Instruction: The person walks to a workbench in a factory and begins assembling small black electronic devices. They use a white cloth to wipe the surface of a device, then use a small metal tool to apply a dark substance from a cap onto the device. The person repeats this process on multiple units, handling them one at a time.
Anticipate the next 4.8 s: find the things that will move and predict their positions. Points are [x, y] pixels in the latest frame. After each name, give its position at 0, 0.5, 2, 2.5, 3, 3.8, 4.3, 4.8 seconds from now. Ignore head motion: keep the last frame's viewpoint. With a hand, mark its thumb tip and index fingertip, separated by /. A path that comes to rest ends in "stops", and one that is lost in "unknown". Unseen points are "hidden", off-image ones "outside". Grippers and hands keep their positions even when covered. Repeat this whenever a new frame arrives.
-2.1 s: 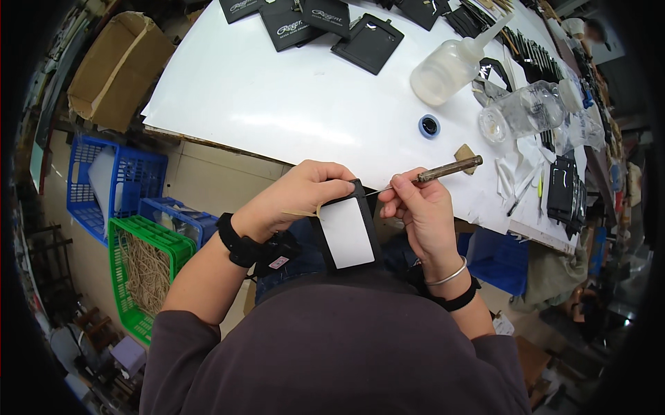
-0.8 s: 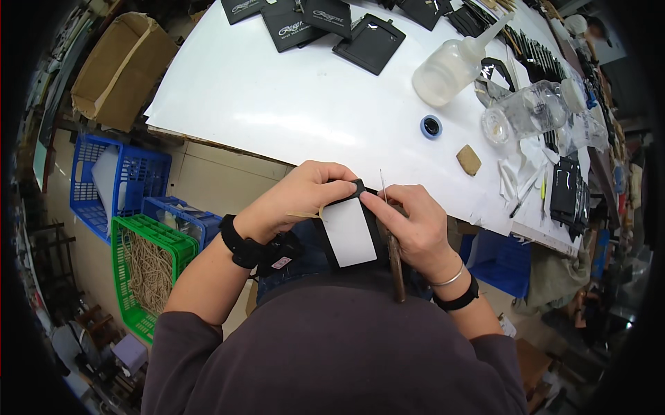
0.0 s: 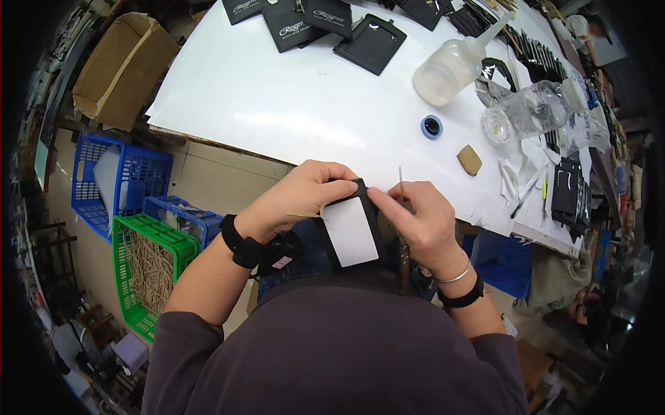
black card holder with white window: [350, 229] [350, 228] [354, 225] [287, 147] [283, 149] [342, 197] stops
awl with brown handle: [403, 239] [416, 234] [437, 228] [457, 209] [472, 188] [487, 169] [484, 166] [481, 166]
left hand: [355, 187]/[362, 193] [355, 187]/[362, 193] [355, 185]/[364, 190] [295, 95]/[298, 102] [289, 94]/[297, 100] [330, 146]/[340, 150] [325, 152]/[336, 154] [324, 150]/[332, 154]
right hand: [394, 210]/[376, 192] [405, 204]/[395, 179] [426, 195]/[424, 167] [435, 177]/[438, 164] [447, 164]/[444, 159] [461, 140]/[457, 147] [456, 139]/[453, 145] [453, 137]/[451, 143]

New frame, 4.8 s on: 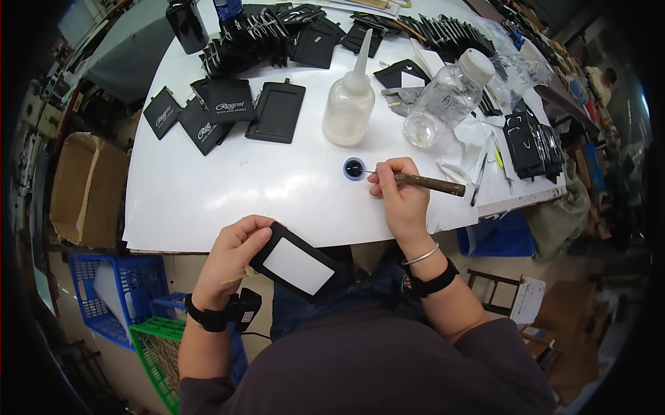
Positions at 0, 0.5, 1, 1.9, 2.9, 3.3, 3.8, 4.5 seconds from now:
black card holder with white window: [297, 265] [297, 265] [293, 264] [284, 260] [289, 258] [294, 259] [299, 262] [299, 263]
awl with brown handle: [416, 179] [430, 180] [493, 197] [464, 110] [510, 125] [514, 160] [517, 152] [415, 157]
left hand: [269, 230]/[278, 229] [268, 230]/[277, 229] [264, 229]/[274, 229] [255, 225]/[265, 223] [259, 224]/[268, 223] [265, 227]/[274, 225] [270, 229]/[280, 225] [270, 229]/[282, 226]
right hand: [378, 166]/[379, 172] [398, 162]/[395, 164] [469, 175]/[461, 178] [448, 108]/[447, 108] [484, 117]/[482, 117] [494, 147]/[487, 149] [474, 149]/[469, 147] [380, 159]/[378, 164]

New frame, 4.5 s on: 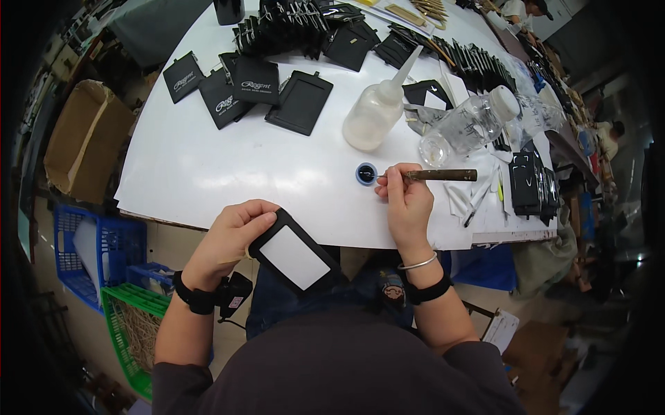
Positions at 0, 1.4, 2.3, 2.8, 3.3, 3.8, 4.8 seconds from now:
black card holder with white window: [294, 255] [294, 255] [294, 255] [285, 255] [271, 251] [275, 250] [311, 258]
awl with brown handle: [426, 174] [421, 166] [431, 165] [536, 177] [483, 119] [460, 163] [420, 203]
left hand: [273, 216]/[283, 216] [273, 216]/[285, 216] [273, 215]/[285, 215] [263, 214]/[273, 216] [252, 209]/[261, 208] [254, 210]/[264, 209] [285, 222]/[295, 222]
right hand: [392, 169]/[389, 173] [389, 166]/[385, 172] [400, 161]/[393, 165] [516, 160]/[510, 159] [465, 122]/[465, 126] [456, 159]/[462, 152] [394, 175]/[392, 176]

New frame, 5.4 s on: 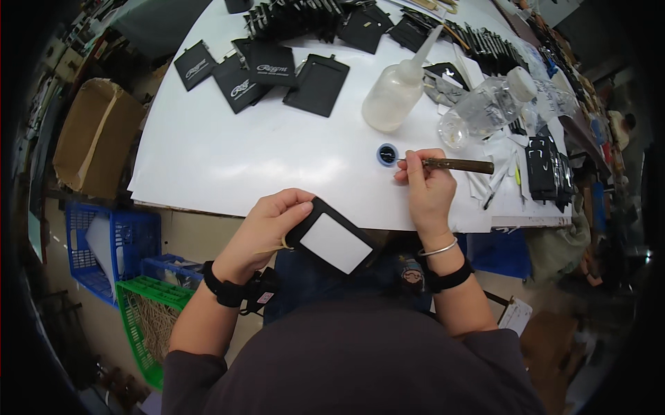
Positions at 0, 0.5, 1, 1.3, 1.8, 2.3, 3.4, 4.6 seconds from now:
awl with brown handle: [443, 164] [409, 181] [401, 179] [400, 180] [410, 233] [371, 251] [369, 256] [372, 250]
right hand: [409, 154]/[410, 160] [378, 182]/[372, 190] [362, 186]/[360, 194] [361, 185]/[359, 195] [370, 208]/[367, 198] [361, 227]/[340, 209] [355, 228]/[346, 212] [360, 226]/[347, 211]

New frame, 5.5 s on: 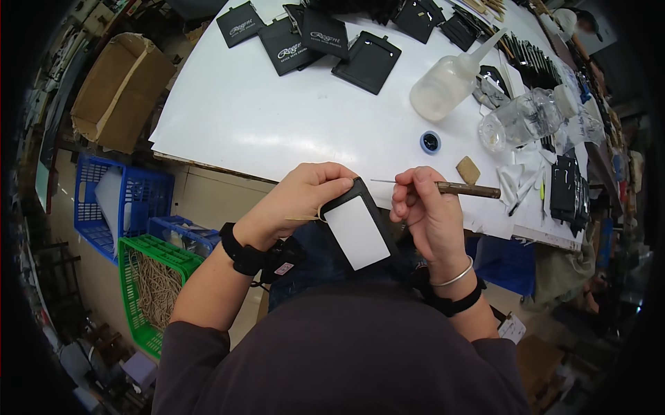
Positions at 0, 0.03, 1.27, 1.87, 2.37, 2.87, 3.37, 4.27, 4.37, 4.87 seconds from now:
black card holder with white window: [355, 229] [355, 229] hidden [358, 228] [356, 226] [358, 228] [354, 227] [295, 173] stops
awl with brown handle: [442, 187] [441, 186] [431, 173] [403, 235] [403, 228] [399, 233] [413, 225] [400, 215] [374, 204] [348, 190]
right hand: [418, 174]/[400, 176] [417, 174]/[399, 177] [401, 178]/[388, 180] [391, 212]/[377, 194] [397, 206]/[382, 186] [387, 210]/[382, 196] [406, 197]/[398, 176] [371, 180]/[375, 174] [351, 175]/[354, 168] [326, 160]/[327, 152]

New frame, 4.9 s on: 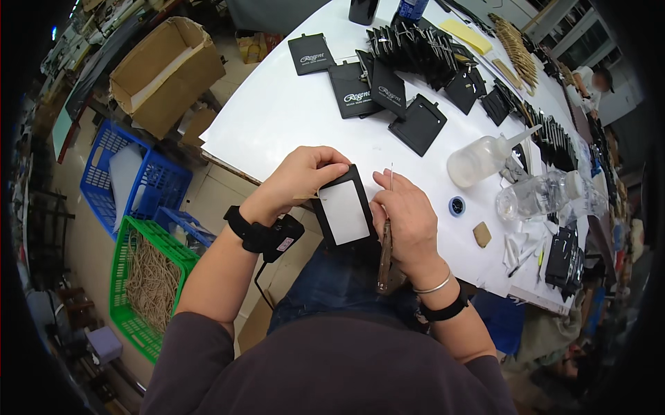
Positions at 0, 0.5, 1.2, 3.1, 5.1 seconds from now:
black card holder with white window: [344, 210] [340, 208] [263, 149] stops
awl with brown handle: [387, 234] [420, 245] [432, 251] [559, 276] [545, 238]
left hand: [345, 168]/[348, 170] [341, 163]/[347, 166] [223, 109]/[219, 102] unknown
right hand: [372, 205]/[377, 198] [411, 215]/[412, 199] [416, 225]/[414, 215] [552, 263]/[553, 257] [529, 224]/[531, 227]

